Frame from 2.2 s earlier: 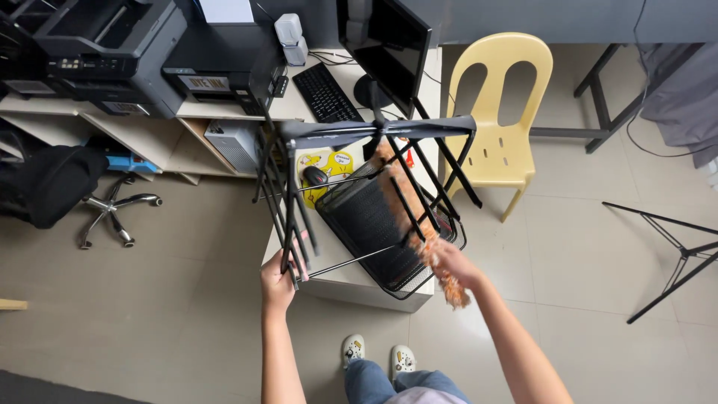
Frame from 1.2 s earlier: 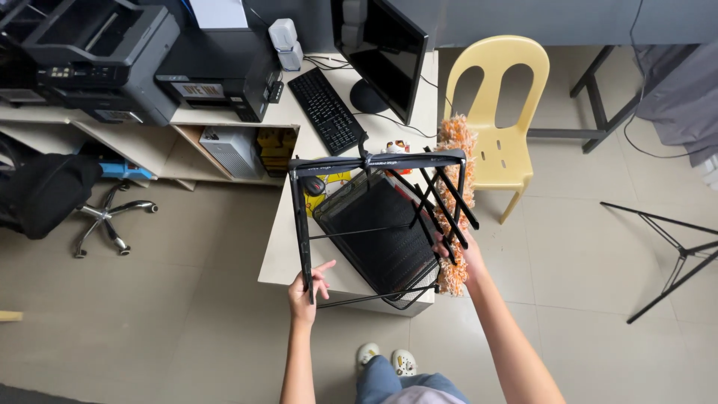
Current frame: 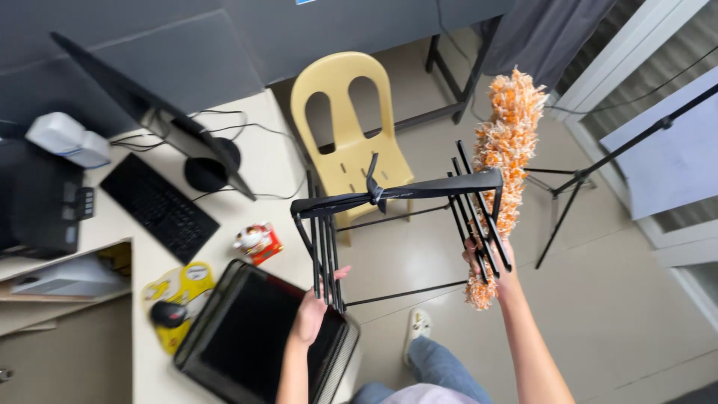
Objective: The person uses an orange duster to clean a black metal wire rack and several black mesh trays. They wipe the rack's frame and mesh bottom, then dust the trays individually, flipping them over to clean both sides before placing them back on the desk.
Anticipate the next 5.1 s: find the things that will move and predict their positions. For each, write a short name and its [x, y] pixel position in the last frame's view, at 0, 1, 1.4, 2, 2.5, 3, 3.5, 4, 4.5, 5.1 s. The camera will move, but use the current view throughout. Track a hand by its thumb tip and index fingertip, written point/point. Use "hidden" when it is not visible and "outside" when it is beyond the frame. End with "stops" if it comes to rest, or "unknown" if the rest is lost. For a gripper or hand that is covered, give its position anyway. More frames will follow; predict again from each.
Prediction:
orange fluffy duster: [501, 185] [452, 130] [444, 120] [449, 130] [451, 132] [444, 134] [387, 250] [337, 280] [333, 303] outside
black metal wire rack: [402, 236] [405, 146] [396, 136] [394, 140] [389, 140] [380, 139] stops
black mesh tray: [260, 337] [260, 337] [260, 337] [260, 337] [260, 337] [260, 337] [260, 337] [301, 296] [291, 305] [215, 326]
left hand: [328, 289]/[346, 275] [377, 195]/[374, 190] [369, 177]/[365, 170] [368, 181]/[362, 177] [361, 196]/[354, 189] [369, 212]/[367, 202] [337, 311]/[332, 304] [318, 359]/[296, 370] [294, 364]/[297, 368] outside/[216, 386]
right hand: [486, 235]/[476, 229] [456, 147]/[449, 149] [445, 138]/[439, 138] [447, 147]/[444, 149] [448, 148]/[446, 151] [446, 161]/[445, 163] [419, 259]/[415, 254] [369, 287]/[368, 281] [365, 313]/[363, 304] [315, 403]/[303, 389]

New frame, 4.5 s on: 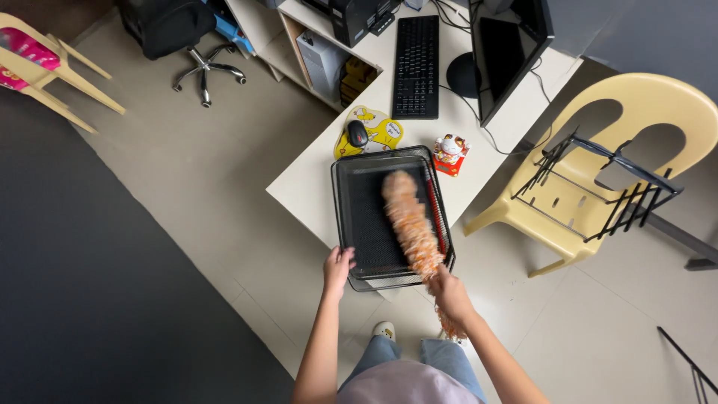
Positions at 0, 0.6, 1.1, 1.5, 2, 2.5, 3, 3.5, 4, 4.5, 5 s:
orange fluffy duster: [420, 247] [322, 237] [279, 191] [288, 203] [331, 180] [333, 178] [359, 229] [330, 183] [387, 200] [394, 170] [319, 194]
black mesh tray: [387, 215] [340, 170] [324, 172] [309, 192] [298, 201] [290, 204] [246, 164] [272, 180] [274, 189] [331, 200] [308, 206]
left hand: [350, 248]/[348, 252] [300, 213]/[306, 202] [284, 216]/[281, 203] [283, 231]/[273, 217] [276, 248]/[261, 230] [268, 256]/[250, 236] [245, 237]/[224, 219] [262, 242]/[246, 224] [255, 249]/[245, 232] [275, 255]/[269, 238] [328, 223]/[314, 199]
right hand: [431, 279]/[437, 273] [351, 281]/[354, 265] [309, 223]/[312, 211] [321, 238]/[324, 226] [354, 216]/[360, 211] [359, 217]/[362, 210] [374, 272]/[376, 259] [353, 227]/[357, 220] [406, 246]/[412, 235] [397, 223]/[400, 194] [334, 271]/[348, 242]

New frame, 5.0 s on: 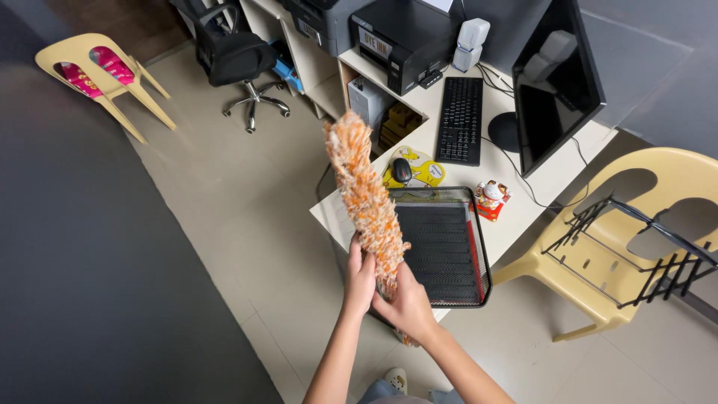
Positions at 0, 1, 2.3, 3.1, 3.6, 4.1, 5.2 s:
orange fluffy duster: [372, 219] [391, 219] [363, 238] [319, 308] [398, 229] [334, 307] [445, 269]
black mesh tray: [357, 230] [328, 255] [318, 240] [342, 248] [313, 247] [316, 230] [370, 214]
left hand: [373, 248]/[362, 225] [290, 280]/[297, 265] [283, 240]/[292, 223] [271, 274]/[290, 245] [249, 275]/[261, 260] [271, 250]/[276, 229] [356, 230]/[360, 216]
right hand: [376, 291]/[393, 266] [416, 258]/[418, 258] [387, 286]/[387, 276] [382, 343]/[377, 319] [420, 267]/[421, 258] [393, 348]/[389, 328] [456, 297]/[462, 302]

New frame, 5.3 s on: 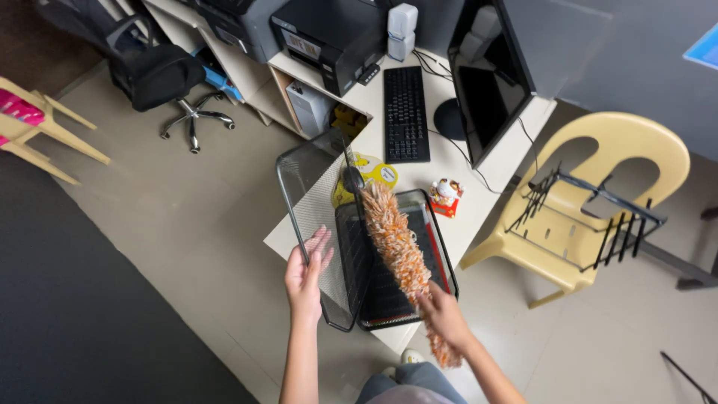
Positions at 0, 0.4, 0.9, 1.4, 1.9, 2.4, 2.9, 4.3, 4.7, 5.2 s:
orange fluffy duster: [406, 267] [306, 258] [192, 244] [233, 189] [213, 131] [265, 95] [301, 76] [313, 147] [292, 225] [281, 246]
black mesh tray: [322, 228] [295, 245] [232, 235] [170, 210] [184, 124] [250, 63] [303, 35] [329, 24] stops
black mesh tray: [396, 259] [396, 259] [396, 259] [396, 259] [396, 259] [396, 259] [396, 259] [396, 259] [396, 259] [375, 246]
left hand: [316, 251]/[317, 235] [261, 265]/[253, 252] [168, 255]/[171, 244] [99, 206]/[110, 197] [124, 117]/[134, 105] [181, 51]/[188, 45] [250, 20]/[260, 17] [302, 125]/[307, 130] [338, 218]/[351, 210] [349, 224]/[357, 217]
right hand: [419, 292]/[425, 292] [357, 289]/[348, 272] [247, 268]/[245, 257] [240, 203]/[249, 204] [212, 135]/[212, 141] [258, 106]/[258, 107] [290, 83]/[293, 84] [282, 146]/[292, 152] [265, 218]/[272, 225] [254, 241]/[259, 247]

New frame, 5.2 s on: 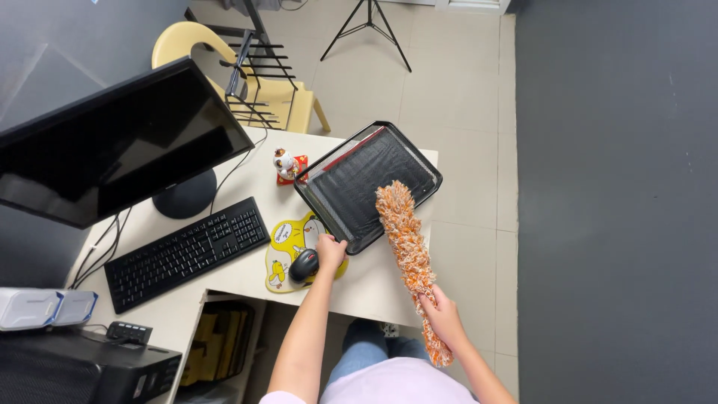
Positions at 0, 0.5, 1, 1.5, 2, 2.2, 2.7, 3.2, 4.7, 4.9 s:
orange fluffy duster: [412, 267] [391, 258] [432, 263] [442, 283] [448, 290] [481, 279] [505, 265] [533, 263] [475, 249] [504, 258]
black mesh tray: [368, 186] [360, 182] [433, 138] [494, 138] [516, 150] [517, 167] [509, 253] [508, 268] [513, 235] [514, 238]
left hand: [344, 239]/[333, 236] [335, 223]/[333, 215] [379, 188]/[376, 174] [417, 183]/[418, 173] [428, 185]/[434, 177] [425, 185]/[433, 180] [436, 201]/[443, 208] [431, 207]/[440, 222] [435, 208]/[439, 209] [434, 210]/[438, 210]
right hand: [421, 295]/[422, 292] [416, 300]/[420, 292] [457, 310]/[457, 298] [474, 336]/[475, 327] [475, 345]/[474, 334] [501, 348]/[498, 336] [531, 324]/[532, 306] [541, 322]/[537, 311] [481, 305]/[484, 301] [499, 306]/[501, 303]

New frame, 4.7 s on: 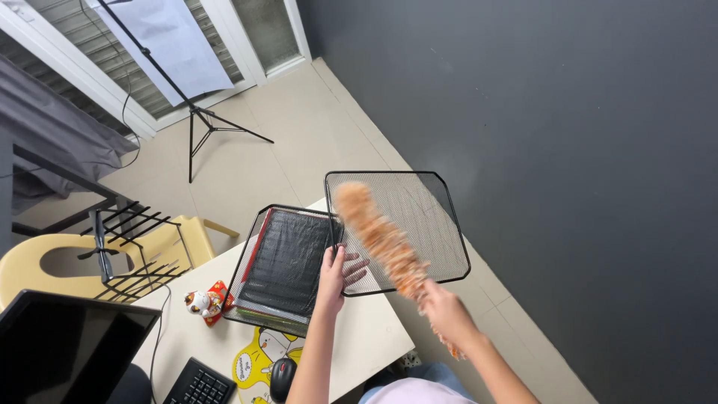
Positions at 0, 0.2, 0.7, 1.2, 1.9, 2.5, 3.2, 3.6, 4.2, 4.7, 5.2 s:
orange fluffy duster: [393, 256] [419, 245] [387, 269] [432, 262] [492, 198] [408, 188] [396, 315] [436, 239] [417, 231] [408, 235] [422, 232]
black mesh tray: [396, 232] [398, 234] [398, 231] [385, 224] [407, 258] [431, 259] [410, 244] [371, 223] [370, 233] [379, 233] [389, 240]
left hand: [340, 248]/[346, 246] [341, 250]/[346, 247] [343, 249]/[348, 246] [327, 246]/[334, 242] [333, 264]/[344, 261] [360, 256]/[360, 248] [349, 234]/[356, 236] [333, 231]/[346, 229] [325, 250]/[341, 253] [325, 255]/[340, 266] [321, 255]/[338, 251]
right hand: [428, 295]/[428, 289] [442, 284]/[442, 280] [430, 309]/[429, 298] [464, 304]/[467, 295] [485, 244]/[498, 243] [457, 228]/[465, 208] [450, 281]/[440, 267] [450, 277]/[458, 249] [465, 272]/[454, 248] [455, 287]/[444, 261] [446, 277]/[442, 256]

